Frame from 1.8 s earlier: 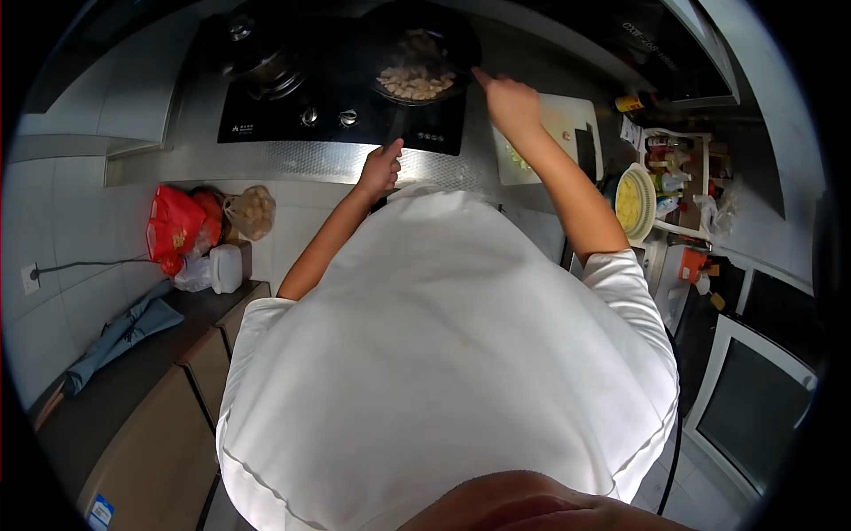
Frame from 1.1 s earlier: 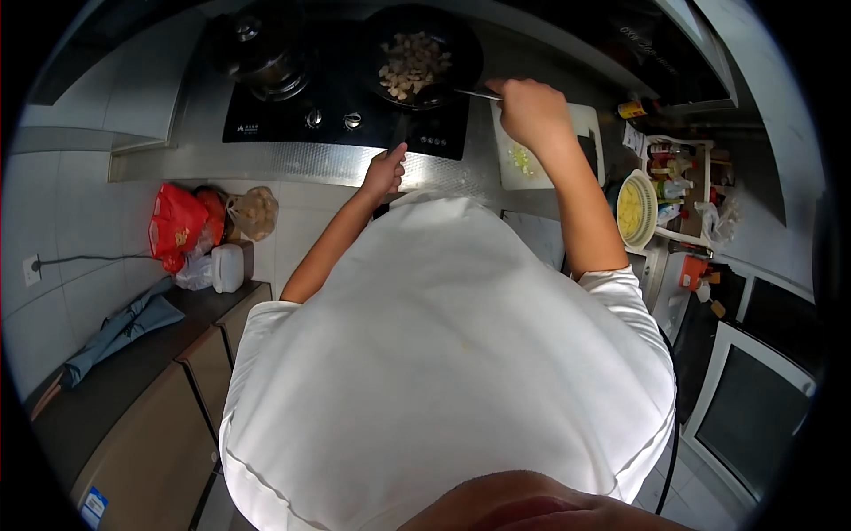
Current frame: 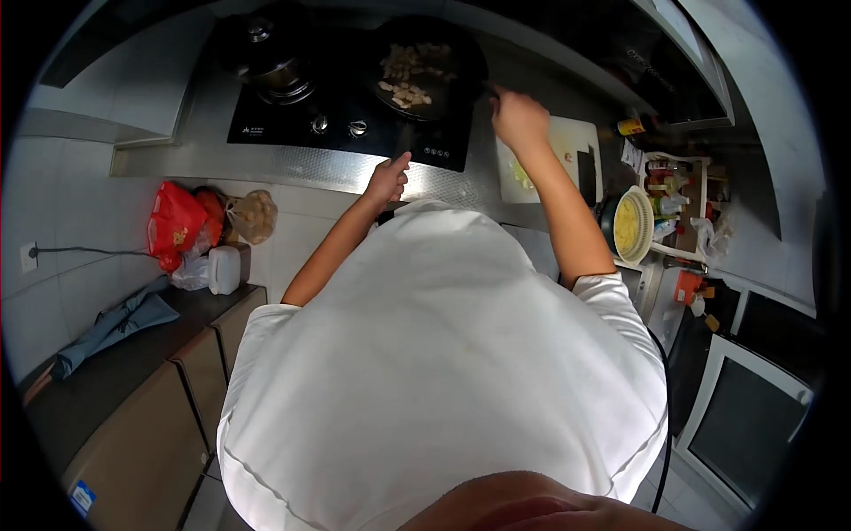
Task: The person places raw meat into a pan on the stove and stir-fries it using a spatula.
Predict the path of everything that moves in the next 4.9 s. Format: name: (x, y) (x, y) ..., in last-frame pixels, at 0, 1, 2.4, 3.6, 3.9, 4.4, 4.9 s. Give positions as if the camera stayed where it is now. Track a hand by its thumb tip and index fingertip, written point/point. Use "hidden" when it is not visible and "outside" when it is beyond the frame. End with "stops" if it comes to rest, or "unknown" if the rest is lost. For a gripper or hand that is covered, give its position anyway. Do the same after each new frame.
metal spatula with dark handle: (468, 80) (452, 51) (471, 68) (443, 93) (441, 97) (441, 97) (444, 76)
right hand: (501, 102)/(496, 87) (472, 76)/(468, 54) (489, 84)/(486, 64) (466, 125)/(471, 121) (465, 128)/(466, 127) (463, 127)/(464, 127) (463, 98)/(471, 99)

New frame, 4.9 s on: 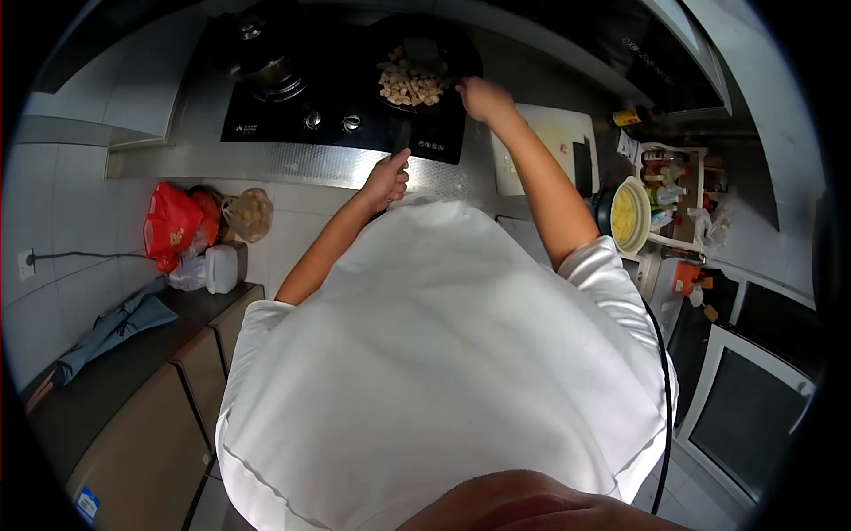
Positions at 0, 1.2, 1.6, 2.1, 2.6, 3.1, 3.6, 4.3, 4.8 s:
metal spatula with dark handle: (437, 69) (415, 76) (416, 85) (426, 87) (426, 98) (427, 97) (451, 87) (449, 88) (437, 98)
right hand: (457, 90)/(465, 91) (454, 96)/(455, 97) (445, 111)/(448, 112) (454, 109)/(462, 108) (460, 122)/(463, 120) (460, 122)/(464, 123) (470, 110)/(480, 112) (477, 112)/(488, 111) (473, 126)/(472, 127)

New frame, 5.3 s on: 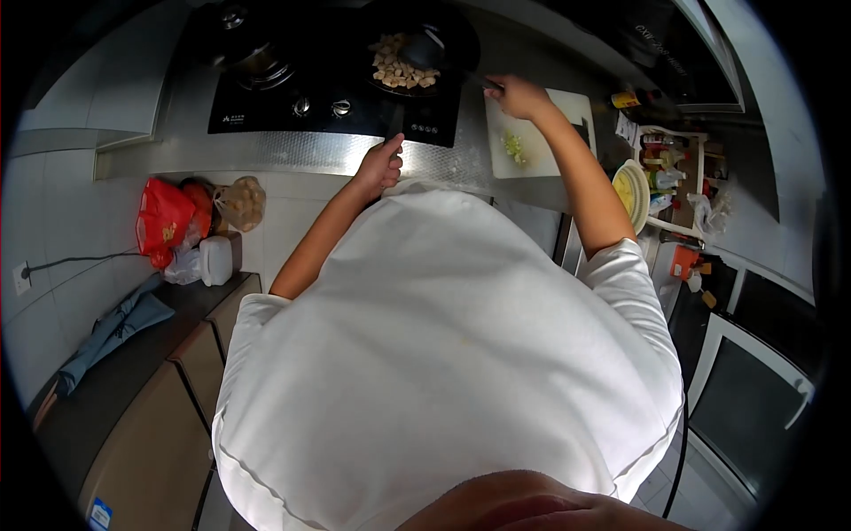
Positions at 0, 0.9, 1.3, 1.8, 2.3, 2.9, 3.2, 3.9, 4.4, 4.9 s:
metal spatula with dark handle: (453, 66) (447, 82) (460, 64) (460, 71) (459, 71) (456, 74) (456, 73) (455, 74) (480, 21) (432, 41)
right hand: (486, 91)/(487, 78) (493, 100)/(490, 102) (505, 87)/(503, 71) (508, 83)/(505, 72) (509, 78)/(503, 72) (494, 84)/(497, 81) (493, 83)/(495, 80) (498, 85)/(497, 80) (511, 16)/(515, 14) (471, 43)/(475, 48)

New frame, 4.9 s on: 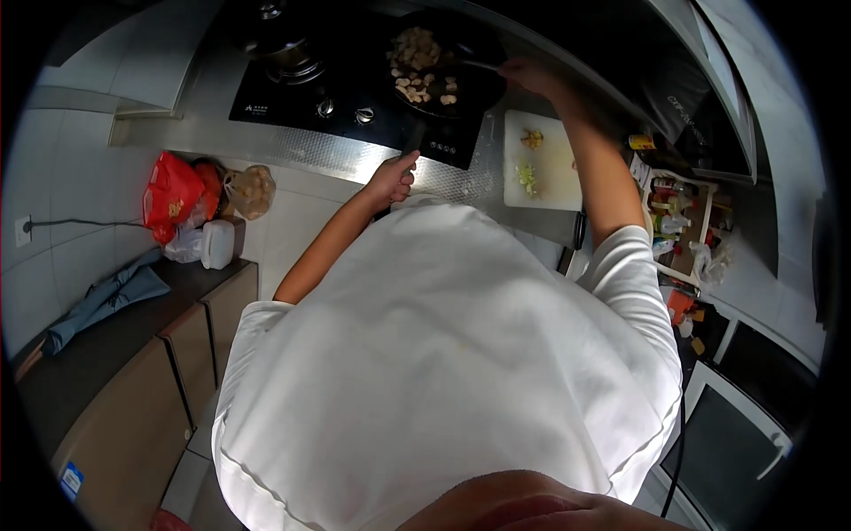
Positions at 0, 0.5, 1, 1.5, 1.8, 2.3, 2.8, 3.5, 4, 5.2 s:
metal spatula with dark handle: (463, 62) (478, 50) (484, 85) (478, 85) (471, 77) (482, 80) (465, 45) (463, 39) (490, 39) (471, 74)
right hand: (501, 70)/(504, 75) (504, 54)/(500, 45) (524, 91)/(513, 79) (517, 106)/(508, 89) (506, 109)/(496, 91) (518, 103)/(508, 82) (486, 63)/(484, 49) (489, 44)/(488, 41) (511, 40)/(513, 39) (505, 84)/(506, 87)

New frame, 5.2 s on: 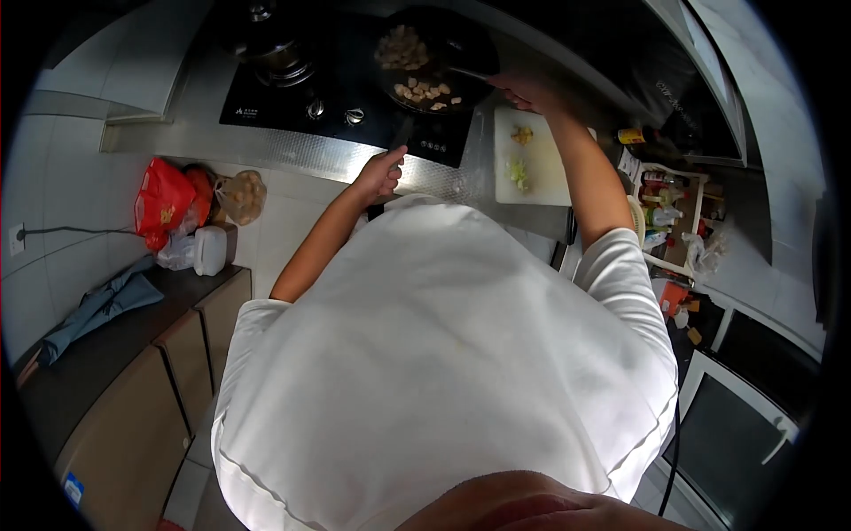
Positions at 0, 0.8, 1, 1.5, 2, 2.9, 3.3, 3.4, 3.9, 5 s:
metal spatula with dark handle: (459, 72) (500, 80) (476, 83) (465, 81) (470, 68) (476, 58) (475, 81) (487, 88) (473, 57) (470, 80)
right hand: (493, 81)/(494, 84) (533, 86)/(518, 68) (513, 97)/(501, 81) (502, 103)/(495, 82) (491, 93)/(493, 75) (491, 73)/(495, 56) (511, 94)/(500, 73) (529, 102)/(516, 79) (482, 71)/(487, 59) (493, 92)/(483, 72)

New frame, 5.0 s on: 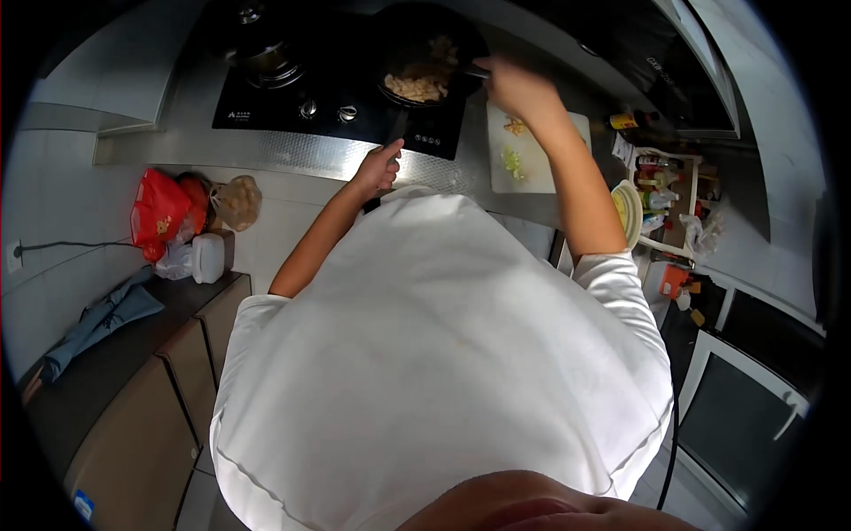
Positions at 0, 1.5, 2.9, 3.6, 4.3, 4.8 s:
metal spatula with dark handle: (463, 70) (469, 64) (459, 76) (471, 56) (472, 65) (485, 67)
right hand: (486, 81)/(475, 62) (504, 81)/(494, 63) (483, 89)/(478, 71) (486, 71)/(487, 52) (495, 81)/(495, 67) (498, 82)/(502, 68)

